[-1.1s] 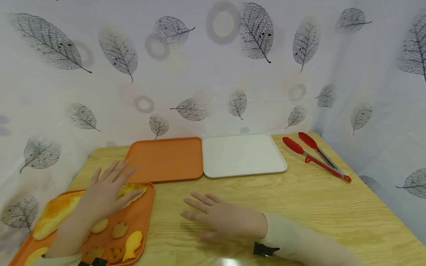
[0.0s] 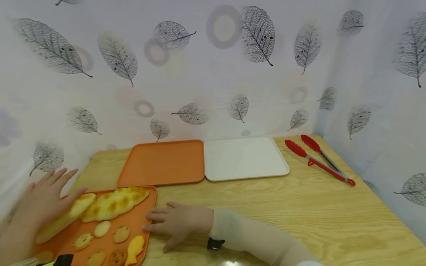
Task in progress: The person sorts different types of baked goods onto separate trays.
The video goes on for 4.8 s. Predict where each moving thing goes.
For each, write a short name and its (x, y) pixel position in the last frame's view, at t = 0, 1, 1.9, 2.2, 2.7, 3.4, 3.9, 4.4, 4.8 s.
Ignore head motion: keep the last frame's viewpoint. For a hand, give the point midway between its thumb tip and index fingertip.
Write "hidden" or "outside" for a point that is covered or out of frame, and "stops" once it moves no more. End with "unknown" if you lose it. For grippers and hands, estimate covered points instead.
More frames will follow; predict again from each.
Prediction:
large orange serving tray: (92, 231) (134, 231) (188, 227) (205, 224) (229, 219) (236, 219) stops
long ridged bread: (115, 204) (155, 203) (200, 200) (213, 197) (233, 193) (238, 193) stops
triangular bread: (69, 214) (109, 212) (156, 208) (170, 206) (193, 201) (197, 201) stops
small plain round cookie: (102, 229) (148, 228) (197, 223) (211, 221) (233, 216) (239, 216) stops
scalloped flower-shaped cookie: (84, 241) (132, 239) (184, 235) (198, 233) (223, 226) (228, 227) stops
left hand: (80, 178) (94, 211) (140, 219) (155, 215) (178, 212) (184, 214) (182, 214) unknown
right hand: (151, 241) (199, 239) (248, 228) (262, 223) (281, 210) (294, 187) (323, 152) (316, 158) (318, 164)

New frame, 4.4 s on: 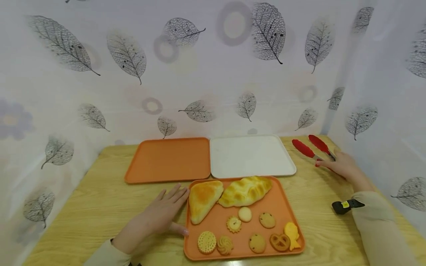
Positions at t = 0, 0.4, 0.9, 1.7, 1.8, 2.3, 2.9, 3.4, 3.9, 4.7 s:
red and steel tongs: (325, 158) (325, 158) (327, 162) (324, 152) (322, 150) (312, 150) (297, 168) (289, 177) (292, 178) (299, 164)
long ridged bread: (245, 191) (245, 191) (245, 191) (245, 191) (245, 191) (245, 191) (245, 191) (245, 191) (247, 193) (250, 170)
right hand: (324, 157) (326, 163) (329, 170) (329, 154) (328, 152) (315, 153) (301, 170) (291, 179) (293, 179) (301, 167)

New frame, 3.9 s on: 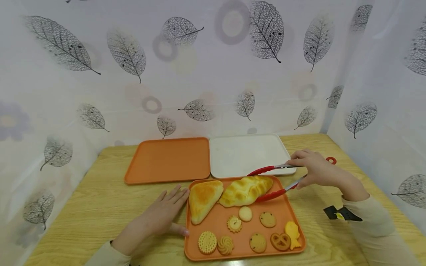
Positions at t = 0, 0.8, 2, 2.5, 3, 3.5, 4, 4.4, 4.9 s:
red and steel tongs: (290, 176) (297, 162) (237, 138) (210, 139) (193, 140) (186, 141) (189, 142) (201, 140) (221, 146)
long ridged bread: (246, 191) (249, 168) (198, 146) (181, 146) (166, 143) (162, 145) stops
right hand: (291, 177) (299, 165) (241, 138) (213, 139) (196, 140) (191, 144) (193, 145) (202, 142) (226, 147)

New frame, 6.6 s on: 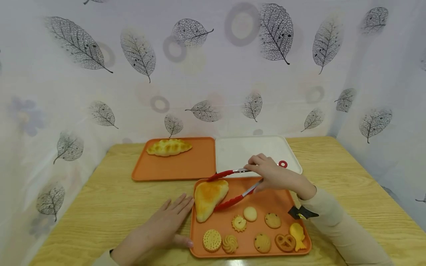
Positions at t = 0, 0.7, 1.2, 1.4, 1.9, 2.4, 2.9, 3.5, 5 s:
red and steel tongs: (244, 182) (251, 173) (252, 163) (248, 159) (230, 150) (221, 151) (224, 151) (252, 160) (284, 195)
triangular bread: (210, 198) (214, 189) (215, 173) (212, 166) (199, 159) (194, 161) stops
right hand: (249, 181) (255, 174) (256, 164) (252, 160) (234, 152) (226, 153) (229, 153) (256, 162) (287, 196)

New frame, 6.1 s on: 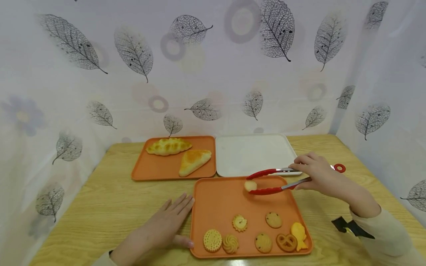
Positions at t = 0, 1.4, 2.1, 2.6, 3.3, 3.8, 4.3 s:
red and steel tongs: (288, 179) (298, 148) (301, 148) (305, 147) (292, 151) (274, 165) (266, 185)
small plain round cookie: (250, 185) (270, 140) (275, 143) stops
right hand: (293, 180) (304, 151) (307, 151) (311, 149) (294, 153) (277, 168) (270, 184)

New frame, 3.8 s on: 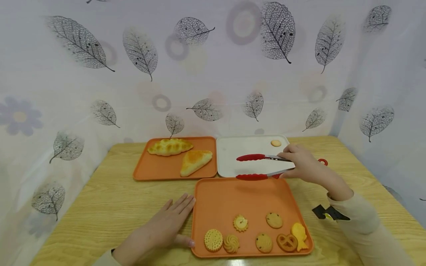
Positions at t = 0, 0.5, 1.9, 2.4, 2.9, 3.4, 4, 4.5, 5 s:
red and steel tongs: (275, 165) (268, 185) (275, 188) (292, 172) (304, 161) (315, 158) (319, 158) (313, 157) (299, 161)
scalloped flower-shaped cookie: (241, 222) (241, 222) (242, 209) (255, 184) (268, 166) (280, 160) (284, 161) stops
right hand: (278, 168) (272, 184) (278, 190) (295, 175) (311, 164) (320, 161) (325, 161) (319, 160) (303, 163)

